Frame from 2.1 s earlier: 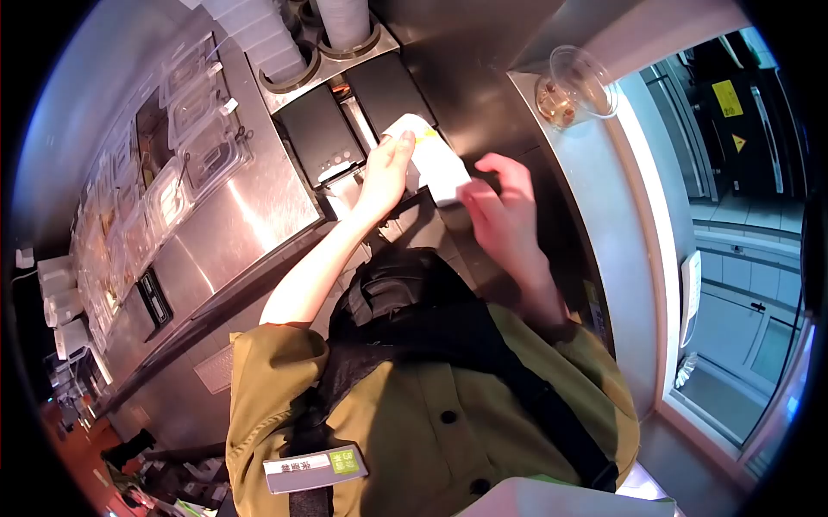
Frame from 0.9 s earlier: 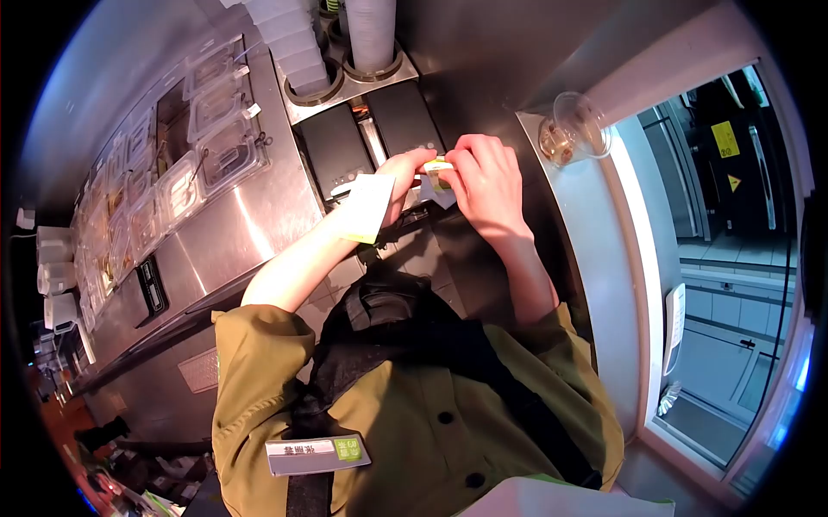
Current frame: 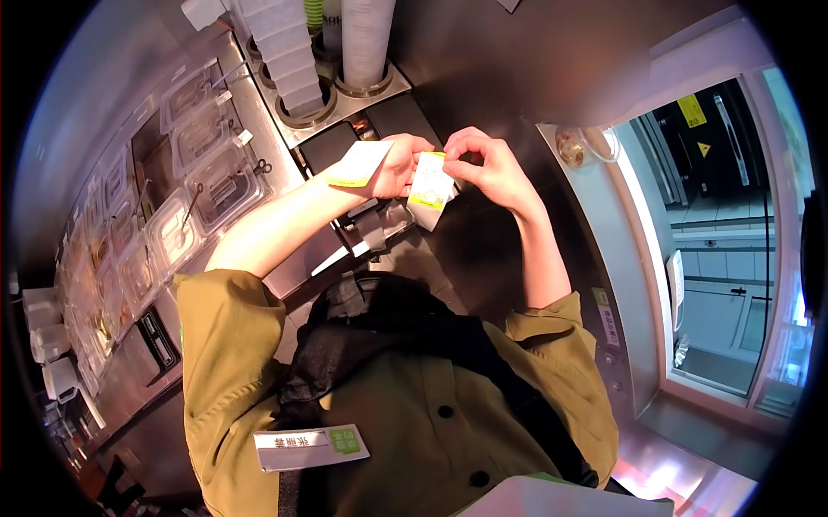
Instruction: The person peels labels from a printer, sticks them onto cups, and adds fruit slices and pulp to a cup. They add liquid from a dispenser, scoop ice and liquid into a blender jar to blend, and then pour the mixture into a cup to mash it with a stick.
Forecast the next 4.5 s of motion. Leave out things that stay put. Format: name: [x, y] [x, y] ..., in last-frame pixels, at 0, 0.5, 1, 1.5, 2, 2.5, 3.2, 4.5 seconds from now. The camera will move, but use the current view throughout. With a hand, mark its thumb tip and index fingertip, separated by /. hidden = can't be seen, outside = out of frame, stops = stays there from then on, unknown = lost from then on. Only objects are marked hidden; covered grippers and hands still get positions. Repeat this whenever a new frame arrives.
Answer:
white and green order label: [360, 164] [372, 190] [255, 53] outside [139, 180] [145, 288] [212, 356] [193, 264]
white and green order label: [431, 180] [429, 134] [337, 122] [301, 108] [132, 67] [163, 218] [177, 314] hidden
clear plastic cup: hidden hidden [269, 19] outside [133, 71] [146, 206] [161, 318] [132, 322]
left hand: [429, 146]/[444, 163] [423, 163]/[432, 177] [277, 5]/outside outside [151, 107]/[115, 95] [152, 218]/[147, 189] [179, 325]/[161, 345] [205, 191]/[217, 179]
right hand: [450, 168]/[452, 164] [456, 117]/[459, 115] [357, 91]/[361, 88] [314, 87]/[319, 85] [134, 52]/[144, 34] [153, 169]/[135, 126] [345, 7]/outside outside

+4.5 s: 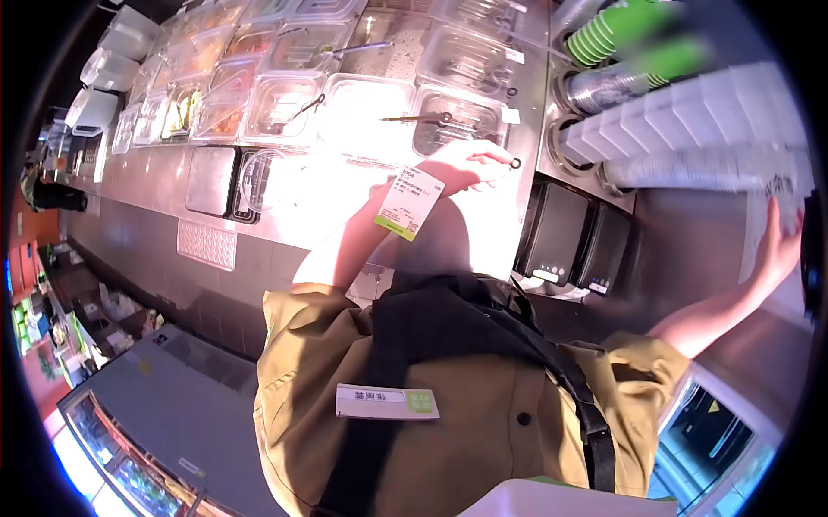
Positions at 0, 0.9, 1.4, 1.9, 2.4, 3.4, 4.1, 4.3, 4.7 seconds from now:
white and green order label: [409, 202] [260, 406] [82, 350] [59, 251] [56, 180] [62, 147] hidden hidden hidden
tall frosted plastic cup: [766, 174] [177, 260] [84, 362] [52, 254] [55, 178] [64, 140] hidden hidden hidden
left hand: [502, 171]/[509, 162] [212, 330]/[144, 330] [96, 370]/[93, 341] [57, 266]/[62, 249] [89, 226]/[91, 225] [70, 152]/[70, 146] [103, 183]/[105, 177] [121, 221]/[125, 219] [175, 198]/[181, 195]
right hand: [775, 196]/[799, 206] [258, 411]/[254, 394] [82, 352]/[82, 348] [56, 255]/[55, 243] [55, 182]/[58, 177] [61, 152]/[64, 139] [83, 222]/[85, 219] [116, 281]/[120, 284] [222, 223]/[254, 265]

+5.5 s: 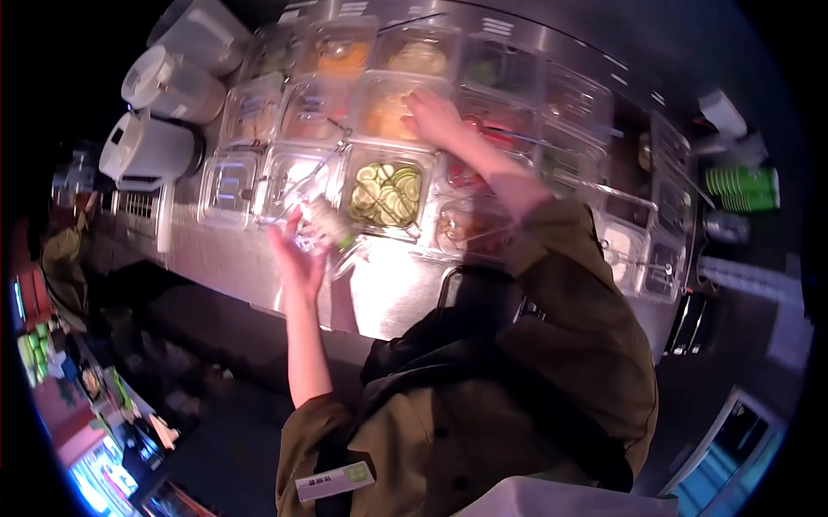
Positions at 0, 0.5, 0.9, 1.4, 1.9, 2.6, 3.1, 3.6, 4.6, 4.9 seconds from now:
white and green order label: [330, 222] [263, 216] [263, 203] hidden hidden hidden hidden hidden hidden hidden
clear plastic cup: [323, 233] [253, 214] [249, 197] [264, 164] [310, 170] [365, 180] [381, 179] [272, 240] [154, 236] [155, 239]
clear container lid: [399, 107] [441, 53] [404, 76] [412, 73] [412, 73] [412, 73] [412, 73] [412, 73] hidden hidden
metal tongs: [505, 133] [505, 133] [505, 133] [505, 133] [505, 133] [466, 120] [455, 120] hidden hidden hidden
orange slice: hidden hidden hidden hidden hidden [384, 115] [383, 122] [280, 233] [149, 242] [143, 243]
translucent white muddler stick: hidden hidden hidden hidden hidden hidden hidden hidden [64, 237] [99, 254]
left hand: [266, 226]/[299, 209] [205, 209]/[258, 183] [215, 188]/[255, 171] [260, 183]/[255, 143] [306, 181]/[306, 142] [366, 193]/[358, 153] [385, 192]/[357, 147] [297, 259]/[225, 231] [154, 252]/[137, 235] [150, 251]/[138, 232]
right hand: [410, 120]/[414, 109] [429, 66]/[434, 56] [425, 85]/[424, 77] [414, 192]/[415, 161] [450, 147]/[440, 125] [471, 135]/[462, 122] [463, 128]/[451, 114] [429, 141]/[425, 120] [46, 267]/[40, 253] [102, 260]/[97, 251]

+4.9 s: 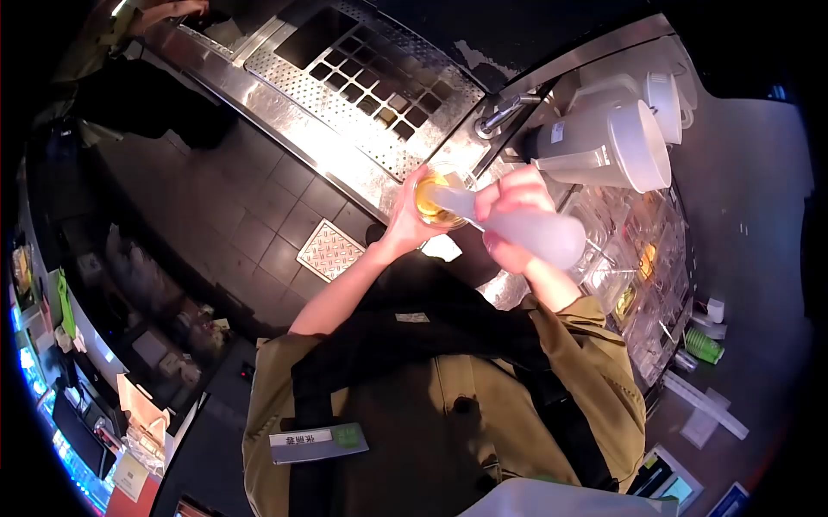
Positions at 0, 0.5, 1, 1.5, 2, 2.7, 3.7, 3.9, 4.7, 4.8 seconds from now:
clear plastic cup: [440, 198] [437, 199] [438, 198] [435, 195] [424, 196] outside outside outside outside outside
orange slice: [431, 195] [431, 199] [430, 197] [427, 194] [417, 200] [418, 28] hidden hidden hidden hidden
translucent white muddler stick: [505, 220] [503, 226] [505, 215] [516, 216] [592, 240] [525, 137] hidden hidden hidden hidden
left hand: [454, 226]/[423, 166] [453, 226]/[425, 169] [452, 226]/[425, 168] [447, 220]/[422, 166] [437, 221]/[413, 155] [458, 16]/outside outside outside outside [485, 1]/outside
right hand: [485, 231]/[505, 210] [490, 241]/[501, 225] [497, 233]/[513, 208] [500, 229]/[522, 204] [624, 253]/[644, 215] [490, 116]/[487, 68] [757, 204]/[783, 241] [731, 197]/[762, 232] [686, 194]/[716, 209] [686, 197]/[714, 212]

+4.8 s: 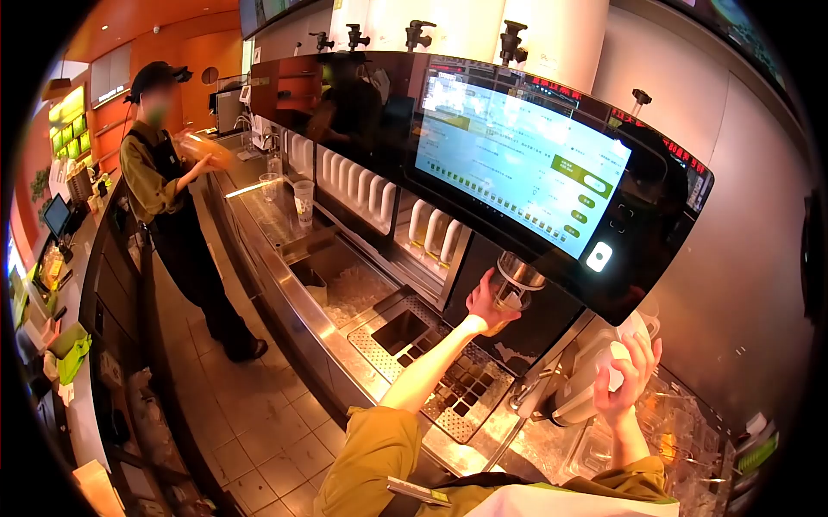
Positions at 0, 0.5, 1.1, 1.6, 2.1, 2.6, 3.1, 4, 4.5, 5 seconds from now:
clear plastic cup: [503, 300] [501, 307] [500, 315] [409, 332] [340, 326] hidden hidden hidden hidden hidden
orange slice: hidden hidden [497, 323] [410, 338] [345, 335] hidden hidden hidden hidden hidden
left hand: [517, 317]/[492, 269] [513, 326]/[486, 282] [514, 332]/[487, 300] [429, 342]/[386, 326] [361, 336]/[315, 327] outside outside unknown
right hand: [608, 368]/[616, 364] [613, 383]/[619, 378] [603, 429]/[608, 420] [588, 440]/[591, 434] [578, 464]/[581, 456] outside unknown

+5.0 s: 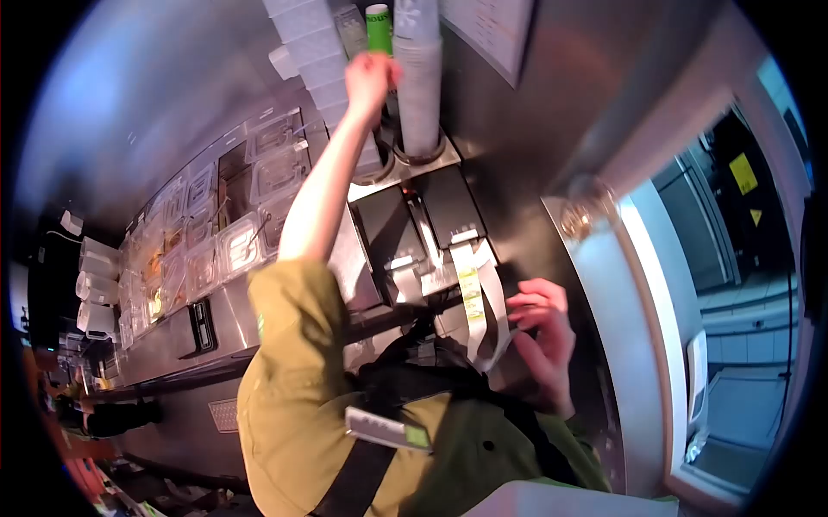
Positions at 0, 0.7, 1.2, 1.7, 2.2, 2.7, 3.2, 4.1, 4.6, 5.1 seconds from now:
white and green order label: [486, 287] [455, 204] [466, 221] [476, 235] [455, 230] [398, 188] [415, 251] [285, 288] [313, 284] hidden
tall frosted plastic cup: hidden hidden hidden hidden [353, 50] [363, 172] [350, 197] [255, 290] stops
strip of printed labels: [470, 291] [470, 291] [470, 291] [470, 291] [470, 291] hidden hidden [463, 269] [462, 286] [473, 271]
left hand: [386, 63]/[396, 70] [392, 72]/[387, 69] [401, 69]/[393, 68] [397, 62]/[388, 57] [354, 41]/[314, 24] [361, 253]/[333, 255] [400, 311]/[354, 301] [292, 287]/[245, 296] [374, 226]/[358, 200] [376, 66]/[373, 57]
right hand: [517, 336]/[522, 324] [476, 245]/[480, 233] [483, 256]/[484, 250] [494, 264]/[496, 256] [475, 262]/[477, 252] [413, 166]/[426, 156] [398, 249]/[450, 187] [475, 284]/[481, 273] [478, 284]/[475, 276] [492, 271]/[490, 268]

